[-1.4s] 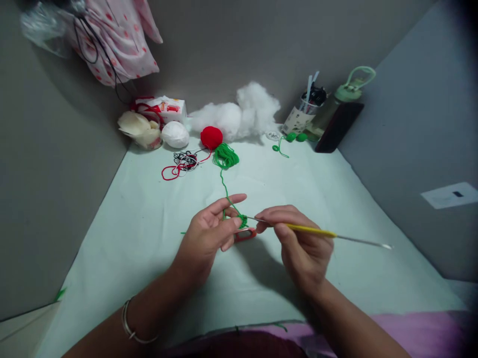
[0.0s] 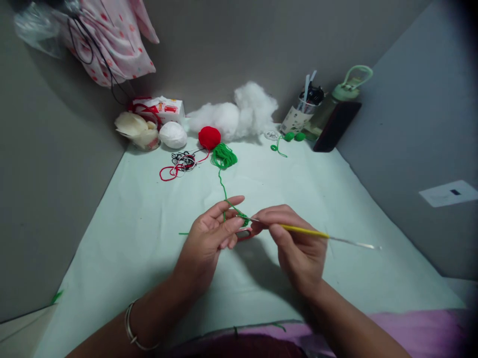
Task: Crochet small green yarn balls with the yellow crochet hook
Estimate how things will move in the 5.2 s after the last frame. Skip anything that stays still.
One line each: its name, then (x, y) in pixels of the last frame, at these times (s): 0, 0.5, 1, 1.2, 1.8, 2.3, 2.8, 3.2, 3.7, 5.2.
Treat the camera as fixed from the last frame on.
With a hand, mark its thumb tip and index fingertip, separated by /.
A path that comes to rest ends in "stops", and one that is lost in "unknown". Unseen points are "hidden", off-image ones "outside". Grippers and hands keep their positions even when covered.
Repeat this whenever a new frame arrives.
yellow crochet hook: (302, 231) (301, 251) (303, 228) (303, 215) (308, 254) (306, 216) (306, 213) (293, 243) (292, 218) (314, 238)
small green crochet piece: (244, 220) (249, 223) (248, 224) (248, 228) (244, 224) (246, 223) (242, 219) (248, 228) (252, 226) (243, 219)
right hand: (268, 225)/(258, 220) (265, 229)/(253, 224) (272, 221)/(263, 219) (281, 216)/(268, 215) (263, 237)/(247, 232) (278, 217)/(267, 216) (282, 214)/(271, 214) (257, 229)/(246, 220) (270, 216)/(260, 214) (271, 227)/(259, 219)

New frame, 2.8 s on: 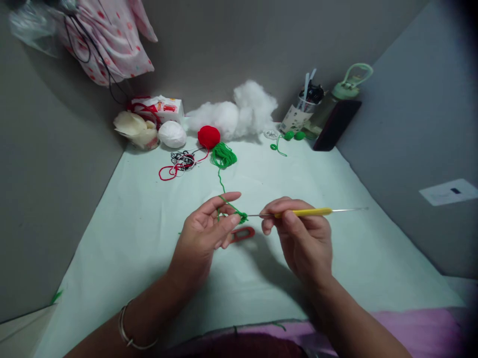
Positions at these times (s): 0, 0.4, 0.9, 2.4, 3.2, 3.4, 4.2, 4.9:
yellow crochet hook: (306, 212) (292, 242) (292, 217) (314, 237) (298, 204) (289, 201) (296, 205) (303, 210)
small green crochet piece: (241, 218) (247, 227) (251, 226) (242, 218) (246, 226) stops
left hand: (245, 214)/(240, 196) (253, 220)/(247, 200) (252, 220)/(250, 204) (248, 216)/(248, 200) (254, 227)/(253, 201) (256, 231)/(257, 206) (251, 215)/(250, 201) (249, 216)/(249, 202)
right hand: (281, 213)/(271, 214) (257, 228)/(246, 219) (270, 215)/(259, 213) (270, 226)/(259, 218) (281, 205)/(270, 209) (279, 201)/(269, 209) unknown

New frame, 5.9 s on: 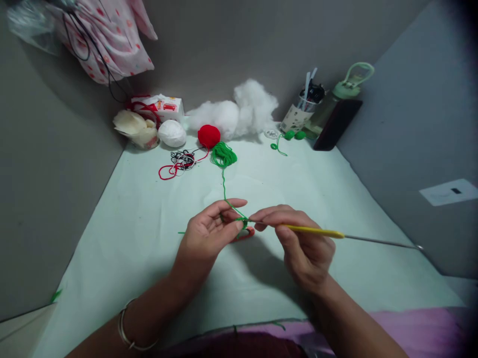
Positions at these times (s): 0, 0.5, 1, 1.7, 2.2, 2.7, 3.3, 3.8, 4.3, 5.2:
yellow crochet hook: (312, 231) (308, 266) (284, 274) (268, 270) (284, 214) (272, 223) (279, 223) (268, 221) (272, 210) (286, 211)
small green crochet piece: (243, 224) (242, 223) (243, 223) (246, 223) (244, 220) (243, 225) (248, 224) (240, 218) (245, 211) (253, 217)
left hand: (248, 222)/(246, 204) (246, 223)/(242, 203) (249, 221)/(250, 200) (251, 220)/(249, 198) (253, 223)/(250, 204) (256, 233)/(243, 198) (256, 231)/(244, 232) (242, 230)/(240, 231) (247, 221)/(242, 223) (251, 227)/(242, 234)
right hand: (276, 226)/(261, 223) (262, 242)/(248, 241) (254, 234)/(237, 230) (250, 235)/(243, 228) (262, 214)/(251, 210) (240, 227)/(240, 219) (248, 227)/(252, 221) (240, 225)/(247, 219) (246, 213)/(252, 207) (254, 218)/(262, 209)

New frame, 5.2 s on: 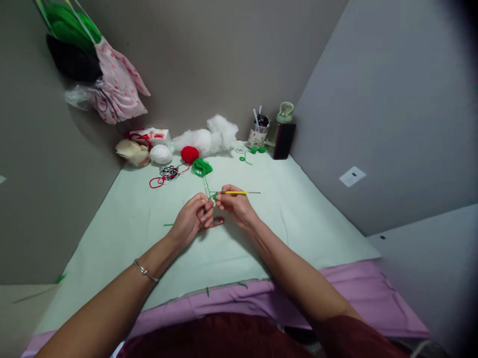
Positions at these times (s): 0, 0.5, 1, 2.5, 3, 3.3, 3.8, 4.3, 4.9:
yellow crochet hook: (236, 193) (233, 196) (227, 200) (222, 204) (220, 210) (221, 212) (219, 211) (208, 208) (197, 207)
small green crochet piece: (214, 198) (211, 200) (209, 202) (206, 201) (206, 209) (205, 211) (216, 202) (209, 208) (203, 200)
left hand: (211, 203)/(206, 208) (204, 200)/(200, 206) (202, 196)/(199, 203) (200, 195)/(197, 202) (206, 206)/(200, 211) (209, 210)/(200, 213) (209, 203)/(196, 202) (213, 216)/(207, 210) (205, 200)/(200, 205)
right hand: (214, 198)/(222, 195) (215, 200)/(218, 195) (207, 209)/(214, 198) (210, 204)/(211, 202) (208, 212)/(211, 208) (210, 214)/(213, 211) (221, 203)/(213, 204) (213, 209)/(204, 204) (208, 203)/(207, 202)

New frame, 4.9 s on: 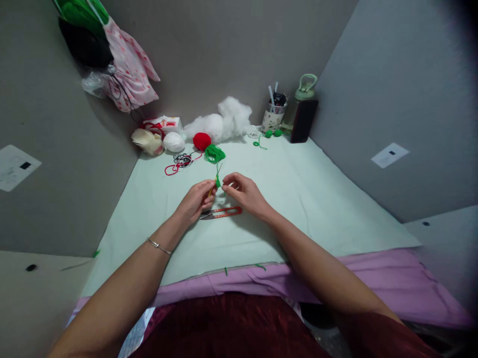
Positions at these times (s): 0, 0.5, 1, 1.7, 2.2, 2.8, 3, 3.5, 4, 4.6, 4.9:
small green crochet piece: (218, 183) (219, 186) (219, 184) (220, 186) (221, 190) (222, 189) (224, 189) (226, 191) (225, 191) stops
left hand: (221, 182)/(216, 189) (224, 184)/(213, 189) (223, 187)/(215, 188) (225, 187)/(216, 187) (222, 193)/(223, 191) (225, 189)/(219, 189) (226, 189)/(220, 188) (227, 191)/(223, 191) (227, 189)/(222, 191) stops

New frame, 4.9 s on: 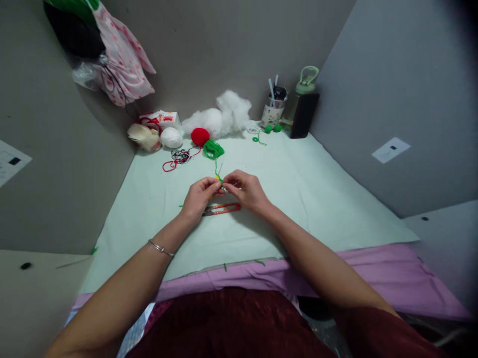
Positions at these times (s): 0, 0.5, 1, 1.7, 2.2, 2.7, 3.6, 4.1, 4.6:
yellow crochet hook: (214, 187) (214, 187) (211, 195) (200, 186) (197, 185) (207, 191) (232, 180) (264, 182) (434, 241)
small green crochet piece: (222, 184) (222, 185) (222, 188) (204, 179) (202, 177) (213, 179) (226, 185) (240, 191) (428, 258)
orange thread snips: (221, 209) (221, 209) (221, 209) (221, 209) (223, 191) (224, 182) (240, 162) stops
left hand: (226, 182)/(221, 185) (225, 183)/(216, 181) (226, 183)/(218, 185) (208, 171)/(207, 174) (204, 170)/(197, 175) (216, 176)/(208, 181) (219, 171)/(223, 172) (227, 214)/(227, 186) (248, 278)/(235, 283)
right hand: (224, 185)/(224, 187) (228, 185)/(229, 184) (224, 187)/(227, 185) (223, 191)/(226, 185) (226, 185)/(222, 193) (222, 179)/(224, 188) (225, 179)/(219, 174) (244, 184)/(242, 182) (449, 250)/(447, 252)

